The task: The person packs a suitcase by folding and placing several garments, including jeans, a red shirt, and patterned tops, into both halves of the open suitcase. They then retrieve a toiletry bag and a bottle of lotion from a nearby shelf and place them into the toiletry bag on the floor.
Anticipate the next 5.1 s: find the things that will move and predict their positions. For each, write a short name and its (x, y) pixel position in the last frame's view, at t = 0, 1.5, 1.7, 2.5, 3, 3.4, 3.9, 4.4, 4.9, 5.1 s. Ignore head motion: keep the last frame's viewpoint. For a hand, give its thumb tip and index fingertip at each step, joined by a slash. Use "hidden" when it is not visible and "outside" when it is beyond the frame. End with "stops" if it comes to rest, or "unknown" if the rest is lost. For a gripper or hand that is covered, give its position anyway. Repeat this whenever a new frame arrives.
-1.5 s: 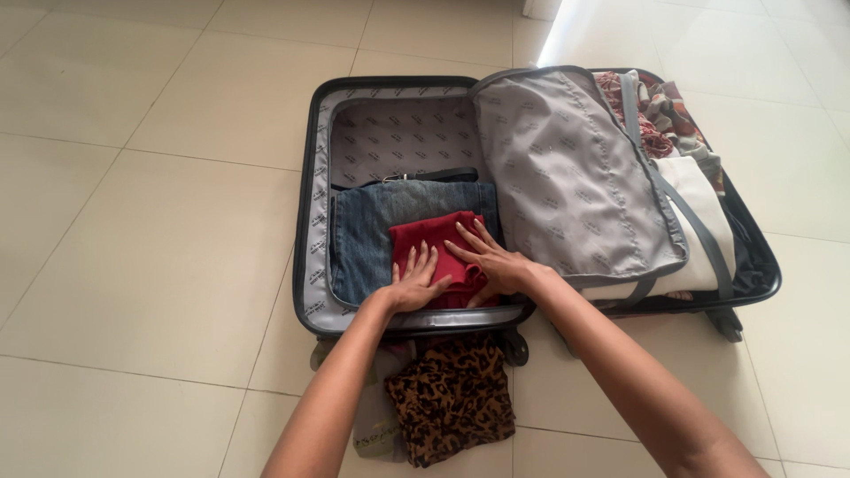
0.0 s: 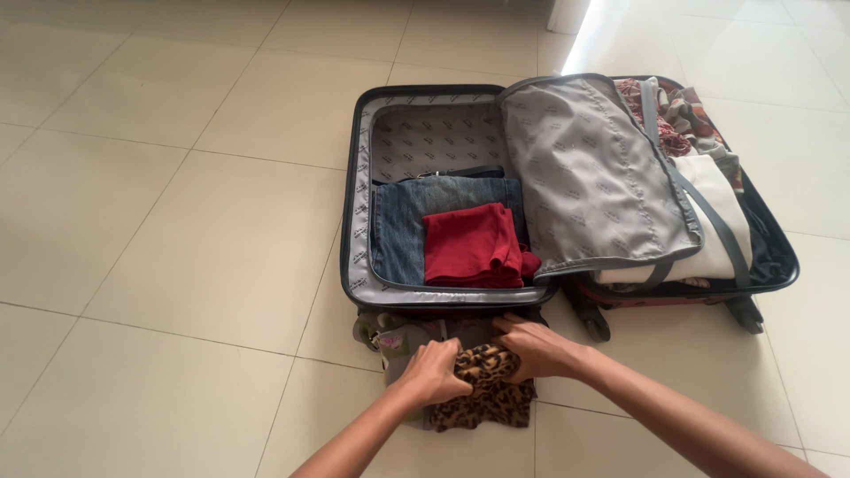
leopard print garment: (483, 381) (401, 234) (401, 238) (391, 225) stops
gray patterned top: (402, 348) (402, 348) (402, 348) (402, 348) (402, 348) (443, 393) (433, 395) (449, 400) (463, 275) (460, 217)
left hand: (463, 386)/(451, 362) (414, 288)/(396, 235) (413, 295)/(397, 233) (423, 280)/(391, 230) (413, 328)/(353, 313) (413, 357)/(368, 323) (398, 353)/(372, 364) (405, 324)/(436, 335) (402, 209)/(434, 212) (400, 186)/(418, 197)
right hand: (513, 383)/(494, 340) (425, 277)/(436, 208) (424, 288)/(404, 218) (423, 277)/(415, 230) (488, 358)/(512, 329) (467, 345)/(498, 324) (458, 357)/(473, 339) (472, 328)/(459, 348) (506, 218)/(488, 221) (503, 193)/(492, 192)

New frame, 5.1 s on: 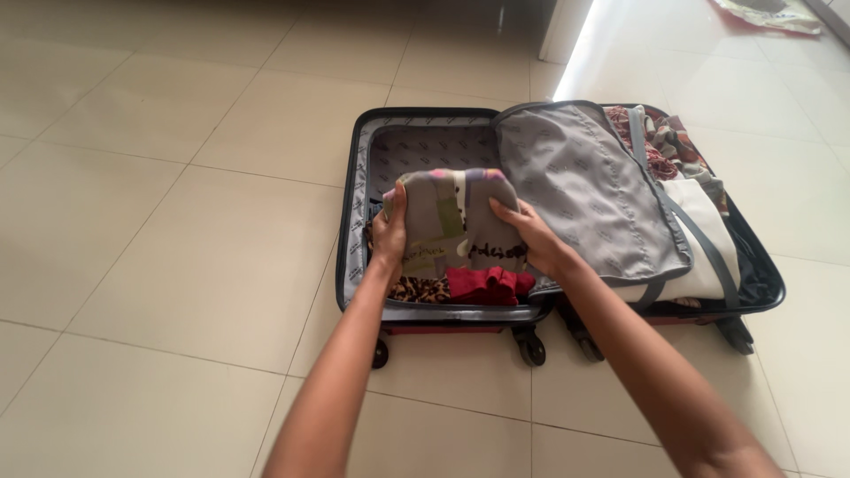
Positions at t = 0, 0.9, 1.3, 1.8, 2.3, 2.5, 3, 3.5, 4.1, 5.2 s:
gray patterned top: (457, 223) (448, 257) (445, 267) (456, 271) (449, 274) (450, 270) (448, 265) (449, 272) (447, 268) (448, 259)
left hand: (398, 196)/(415, 207) (455, 300)/(440, 228) (436, 318)/(439, 238) (423, 319)/(434, 246) (425, 321)/(434, 249) (426, 319)/(433, 245) (429, 311)/(422, 276) (416, 302)/(420, 293) (412, 294)/(418, 294) (448, 298)/(444, 247)
right hand: (497, 204)/(487, 203) (467, 292)/(463, 236) (453, 310)/(457, 246) (513, 306)/(479, 272) (487, 310)/(469, 272) (495, 309)/(476, 273) (499, 304)/(495, 285) (493, 329)/(503, 319) (486, 313)/(497, 311) (465, 289)/(464, 238)

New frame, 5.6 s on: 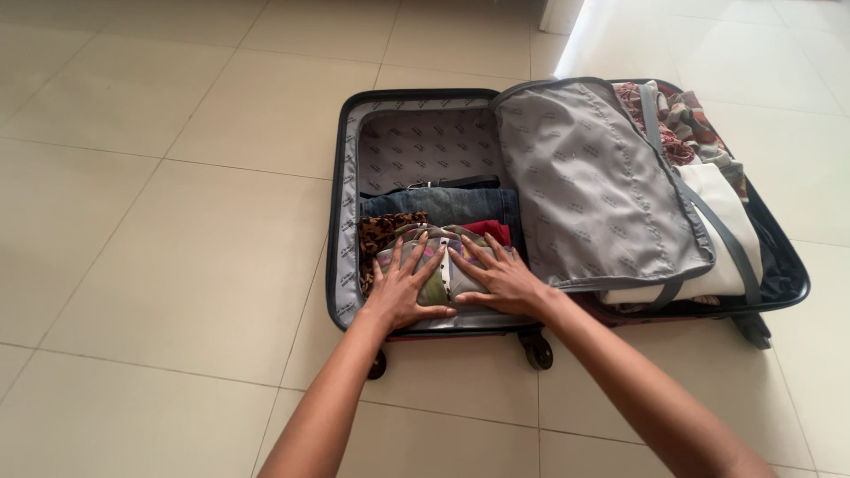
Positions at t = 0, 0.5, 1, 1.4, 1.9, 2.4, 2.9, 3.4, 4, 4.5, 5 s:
folded red shirt: (490, 232) (483, 231) (477, 230) (471, 233) (474, 230) (522, 202) (604, 216) (639, 209) (641, 203) (626, 206) (551, 203)
gray patterned top: (442, 268) (451, 262) (463, 266) (455, 267) (447, 268) (443, 277) (460, 234) (501, 251) (493, 245) (498, 236) (480, 241)
left hand: (450, 320)/(443, 250) (455, 317)/(441, 246) (492, 298)/(454, 244) (482, 310)/(454, 264) (482, 305)/(441, 247) (470, 307)/(442, 271) (459, 207)/(438, 237) (491, 222)/(462, 233) (505, 301)/(505, 216) (527, 310)/(516, 229) (532, 312)/(523, 236)
right hand: (458, 302)/(451, 252) (476, 252)/(481, 214) (487, 249)/(503, 225) (480, 225)/(472, 237) (490, 251)/(483, 250) (547, 193)/(547, 175) (643, 187)/(637, 176) (686, 190)/(699, 164) (688, 184)/(676, 169) (671, 186)/(661, 170) (594, 191)/(589, 183)

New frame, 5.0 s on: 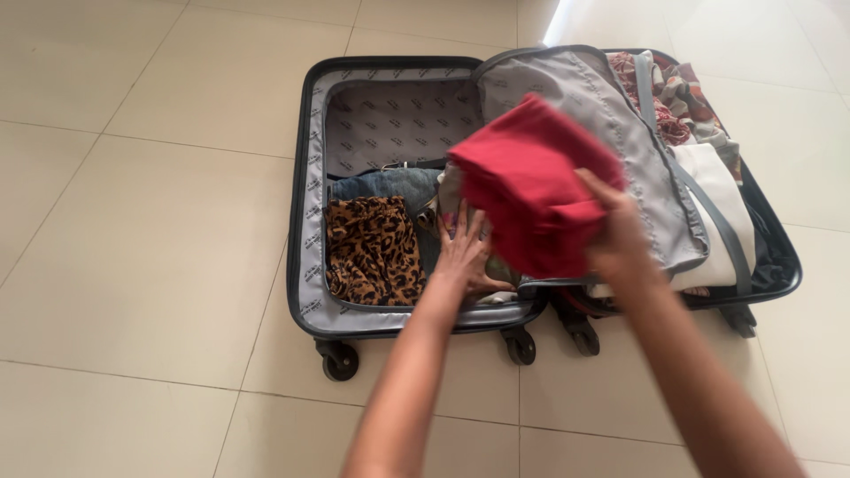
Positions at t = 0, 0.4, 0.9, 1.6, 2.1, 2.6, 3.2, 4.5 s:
folded red shirt: (537, 186) (438, 229) (429, 235) (435, 241) (431, 245) (432, 240) stops
gray patterned top: (458, 228) (473, 198) stops
left hand: (511, 295)/(504, 216) (383, 250)/(382, 199) (360, 179)/(367, 175) (438, 278)/(428, 210) (416, 317)/(426, 222) (396, 289)/(436, 232) (430, 299)/(422, 280) (412, 286)/(419, 280)
right hand: (582, 171)/(576, 162) (471, 230)/(453, 226) (454, 257)/(456, 258) (444, 229)/(446, 181) (441, 307)/(434, 221) (439, 303)/(433, 223) (441, 315)/(432, 279) (437, 301)/(448, 276)

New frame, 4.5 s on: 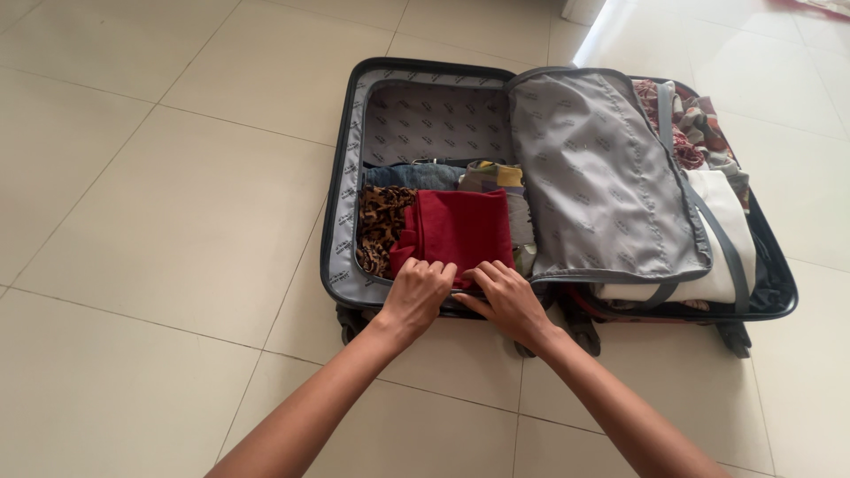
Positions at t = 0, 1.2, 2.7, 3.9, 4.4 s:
left hand: (433, 283)/(440, 278) (454, 289)/(444, 239) (442, 303)/(436, 209) (397, 301)/(369, 214) (409, 289)/(401, 241)
right hand: (457, 298)/(469, 276) (465, 278)/(477, 232) (485, 305)/(486, 207) (508, 314)/(519, 229) (503, 283)/(507, 239)

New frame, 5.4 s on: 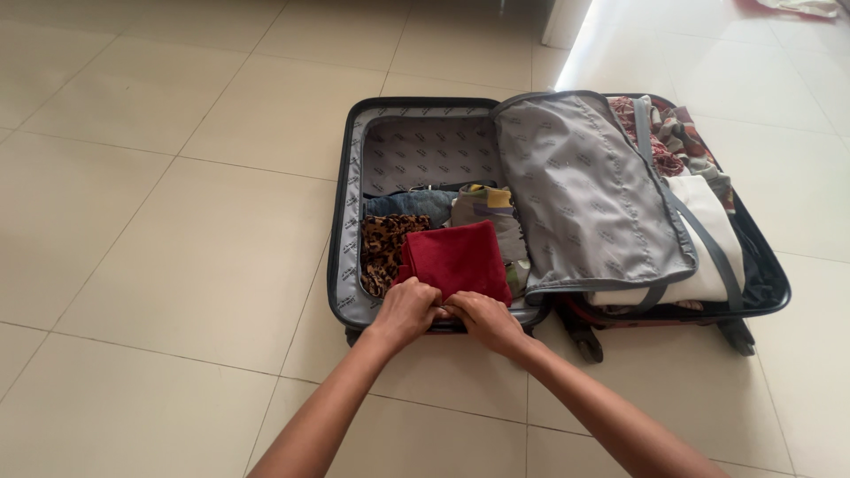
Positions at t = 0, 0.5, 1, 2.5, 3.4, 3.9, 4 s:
folded red shirt: (454, 263) (307, 199) stops
left hand: (448, 309)/(433, 307) (364, 271)/(353, 232) (81, 225)/(6, 91) unknown
right hand: (451, 308)/(450, 307) (443, 276)/(442, 246) (240, 66)/outside unknown

